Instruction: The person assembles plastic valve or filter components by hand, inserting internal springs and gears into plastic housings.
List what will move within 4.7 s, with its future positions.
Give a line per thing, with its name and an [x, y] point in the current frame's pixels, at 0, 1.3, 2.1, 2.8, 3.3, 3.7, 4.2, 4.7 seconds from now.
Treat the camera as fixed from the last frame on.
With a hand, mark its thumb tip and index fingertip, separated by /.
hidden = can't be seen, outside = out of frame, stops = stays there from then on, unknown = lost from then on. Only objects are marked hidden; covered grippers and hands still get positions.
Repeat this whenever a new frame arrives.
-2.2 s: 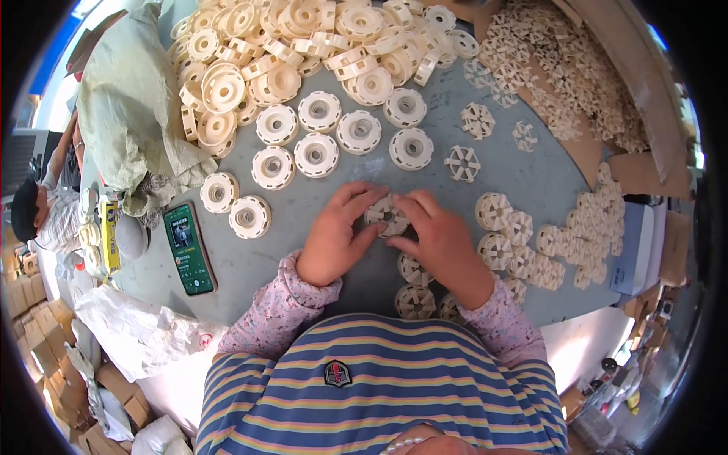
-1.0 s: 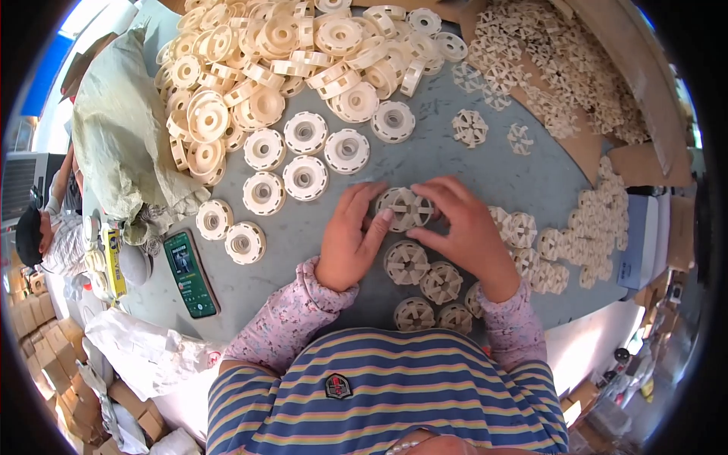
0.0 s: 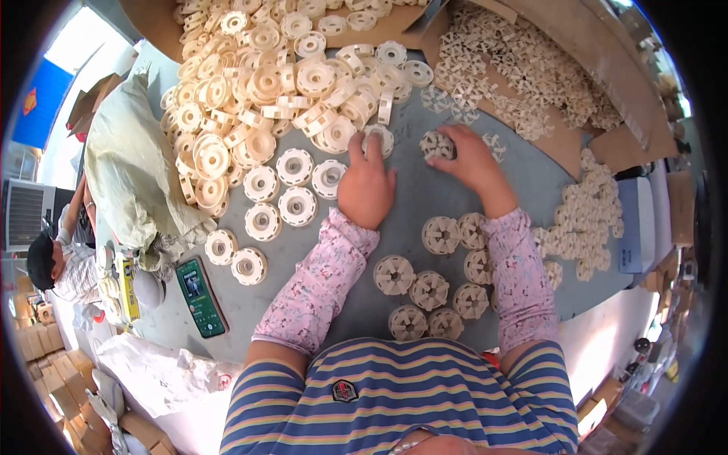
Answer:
round white plastic housing: [377, 141] [358, 224] [355, 223] [431, 216] stops
round white plastic housing: [329, 179] [329, 179] [329, 179] [339, 195] [340, 243] stops
spoked plastic insert: [437, 146] [408, 200] [361, 223] [435, 219] stops
spoked plastic insert: hidden [448, 176] [448, 176] [450, 173] [363, 230] [362, 232] [356, 222] [362, 220]
left hand: [390, 173]/[378, 141] [363, 241]/[357, 215] [353, 235]/[349, 208] [345, 218]/[333, 177] [350, 261]/[339, 231] [345, 258]/[338, 233] [340, 255]/[330, 226] [345, 257]/[338, 235]
right hand: [435, 161]/[442, 129] [416, 226]/[402, 182] [371, 244]/[360, 204] [451, 195]/[450, 159] [377, 255]/[365, 211] [375, 257]/[365, 213] [366, 247]/[359, 205] [373, 242]/[369, 200]

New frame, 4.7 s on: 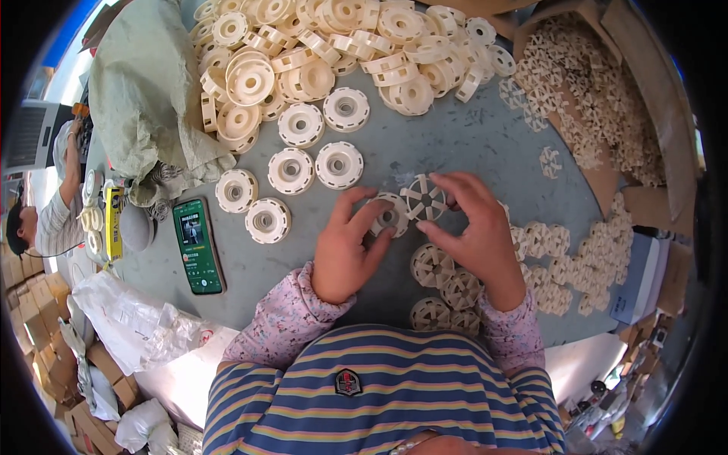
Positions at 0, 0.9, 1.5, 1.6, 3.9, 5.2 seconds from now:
round white plastic housing: [387, 215] [387, 215] [390, 294] stops
round white plastic housing: [339, 165] [339, 165] [355, 174] [360, 179] [379, 198] [396, 248]
round white plastic housing: [346, 109] [346, 109] [346, 109] [346, 109] [346, 109] [376, 192]
spoked plastic insert: [424, 198] [388, 215] [390, 289] stops
spoked plastic insert: [549, 162] [549, 162] [539, 166] [531, 164] [379, 196] [396, 248]
left hand: [385, 232]/[386, 206] [375, 231]/[378, 195] [364, 195]/[352, 147] [366, 200]/[355, 152] [366, 207]/[371, 174] [374, 222]/[366, 173]
right hand: [426, 225]/[434, 178] [392, 243]/[396, 199] [529, 171]/[539, 152] [520, 172]/[529, 152] [374, 226]/[390, 187] [504, 166]/[515, 137]

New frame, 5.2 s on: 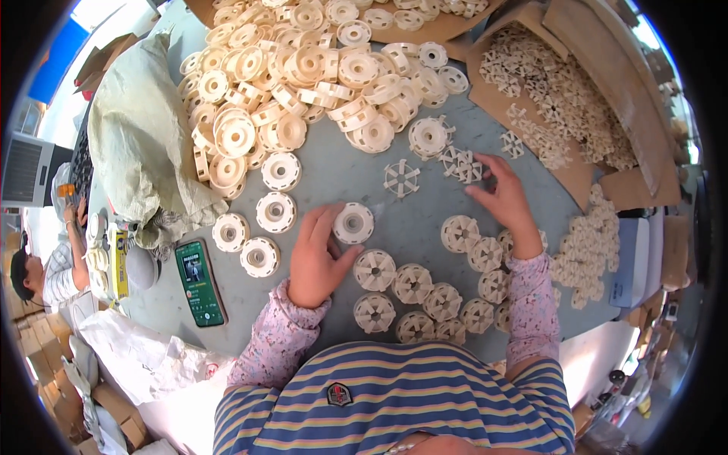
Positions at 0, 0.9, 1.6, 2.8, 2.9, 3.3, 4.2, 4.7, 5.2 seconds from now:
round white plastic housing: [354, 223] [356, 223] [361, 219] [358, 223] [359, 222] [359, 262] [387, 255] stops
round white plastic housing: [275, 212] [275, 212] [275, 212] [275, 212] [275, 212] [275, 212] [344, 212] [346, 214] [350, 214]
spoked plastic insert: [465, 167] [465, 178] [443, 214] [362, 222] [360, 220] [359, 262] stops
spoked plastic insert: hidden hidden hidden [397, 210] [397, 210] [397, 210] [413, 210] [344, 210] [346, 212]
left hand: [356, 251]/[344, 207] [361, 249]/[350, 206] [375, 238]/[374, 214] [352, 238]/[346, 206] [352, 236]/[347, 204] [346, 254]/[343, 228] [347, 226]/[341, 204] [335, 220]/[335, 199] [348, 229]/[344, 196]
right hand: [473, 183]/[481, 154] [467, 192]/[470, 163] [446, 234]/[457, 191] [371, 248]/[367, 208] [369, 246]/[365, 208] [399, 245]/[399, 207] [429, 235]/[425, 193] [370, 235]/[367, 194] [359, 240]/[362, 203]

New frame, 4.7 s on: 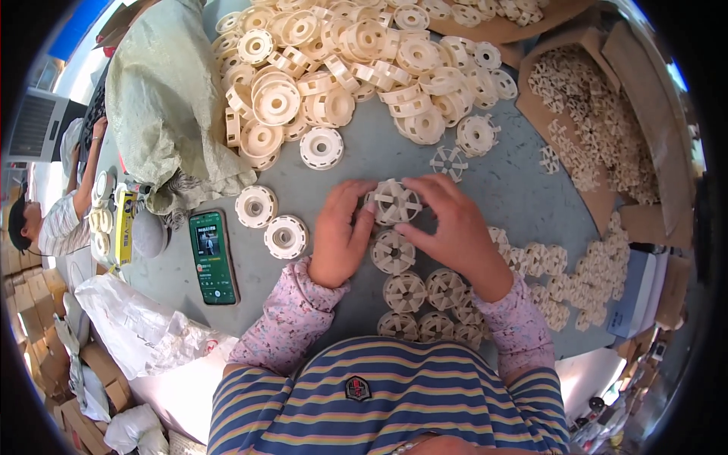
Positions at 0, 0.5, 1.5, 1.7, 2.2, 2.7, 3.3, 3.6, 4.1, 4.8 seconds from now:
round white plastic housing: [384, 202] [389, 203] [430, 209] stops
round white plastic housing: [286, 237] [286, 237] [345, 234] [347, 235] [350, 234] [347, 237] [351, 235] [346, 238] [351, 235] [364, 302]
round white plastic housing: [256, 206] [256, 206] [256, 206] [256, 206] [256, 206] [256, 206] [256, 206] [256, 206] [256, 206] [306, 219]
spoked plastic insert: [396, 201] [390, 202] [430, 209] stops
spoked plastic insert: [448, 163] [448, 163] [477, 192] [482, 182] [364, 226] [339, 240] [373, 217] [354, 236] [350, 236] [364, 302]
spoked plastic insert: [549, 159] [549, 159] [549, 159] [549, 159] [549, 159] [549, 159] [549, 159] [549, 159] [549, 159] [502, 179]
left hand: [369, 207]/[372, 185] [381, 218]/[382, 184] [351, 264]/[335, 214] [353, 264]/[338, 216] [352, 252]/[347, 225] [344, 253]/[334, 217] [353, 252]/[349, 225] [342, 252]/[338, 218] [343, 249]/[346, 208] [315, 241]/[292, 201]
right hand: [405, 228]/[408, 185] [391, 231]/[399, 193] [485, 201]/[491, 173] [481, 206]/[486, 171] [395, 244]/[386, 196] [372, 255]/[354, 215] [396, 237]/[387, 192] [381, 254]/[366, 211] [367, 258]/[353, 221] [500, 195]/[511, 161]

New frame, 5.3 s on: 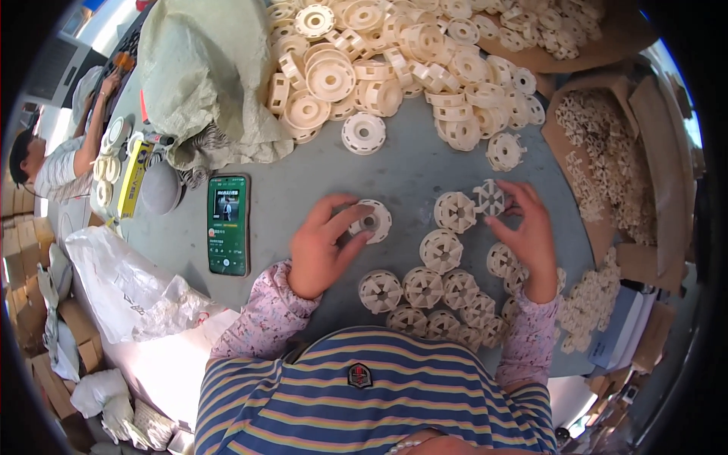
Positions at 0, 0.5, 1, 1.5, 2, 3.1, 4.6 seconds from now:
round white plastic housing: [370, 221] [370, 220] [370, 220] [366, 223] [395, 309] [389, 441] [433, 387]
spoked plastic insert: [489, 198] [402, 213] [372, 219] [363, 223] [399, 352] outside [444, 421]
left hand: [365, 238]/[366, 210] [367, 240]/[367, 212] [357, 234]/[359, 202] [358, 237]/[364, 199] [375, 316]/[393, 248] [379, 438]/[412, 396] [396, 381]/[425, 343]
right hand: [490, 221]/[497, 183] [412, 242]/[411, 193] [384, 248]/[387, 202] [372, 253]/[380, 207] [387, 322]/[402, 278] [378, 433]/[411, 445] [422, 393]/[461, 374]

